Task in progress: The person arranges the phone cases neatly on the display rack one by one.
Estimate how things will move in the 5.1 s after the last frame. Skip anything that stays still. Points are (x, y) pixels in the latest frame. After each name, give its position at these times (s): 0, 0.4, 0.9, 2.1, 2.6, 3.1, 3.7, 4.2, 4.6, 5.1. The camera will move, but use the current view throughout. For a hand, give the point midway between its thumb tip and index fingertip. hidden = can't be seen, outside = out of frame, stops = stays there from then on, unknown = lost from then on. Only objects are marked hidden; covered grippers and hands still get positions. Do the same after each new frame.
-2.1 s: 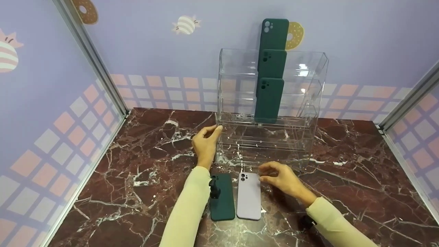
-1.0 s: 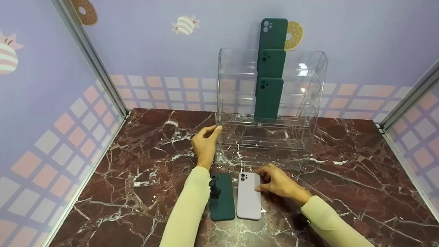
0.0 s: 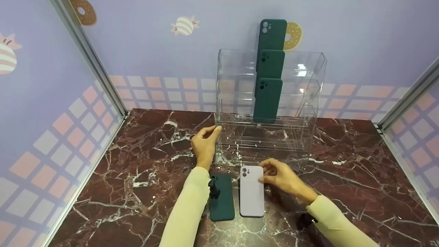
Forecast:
pale lilac phone case: (252, 191) (257, 182) (266, 158) (270, 121) (268, 121) (265, 124) stops
right hand: (257, 170) (262, 160) (275, 140) (281, 104) (277, 103) (274, 106) (274, 106) (277, 107) (275, 121) (258, 148)

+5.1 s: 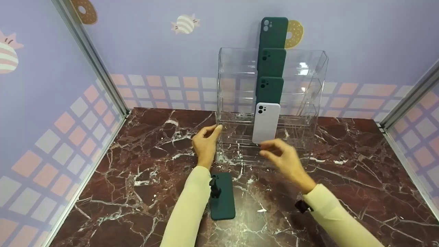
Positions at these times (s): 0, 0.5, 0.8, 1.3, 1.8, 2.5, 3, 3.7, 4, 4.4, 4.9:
dark green phone case: (223, 196) (223, 196) (223, 196) (223, 196) (222, 196) (227, 201) (233, 199) (246, 181) (253, 167) (262, 149) (265, 143)
right hand: (258, 147) (241, 167) (235, 172) (228, 176) (224, 178) (231, 183) (238, 176) (253, 159) (262, 145) (273, 131) (275, 125)

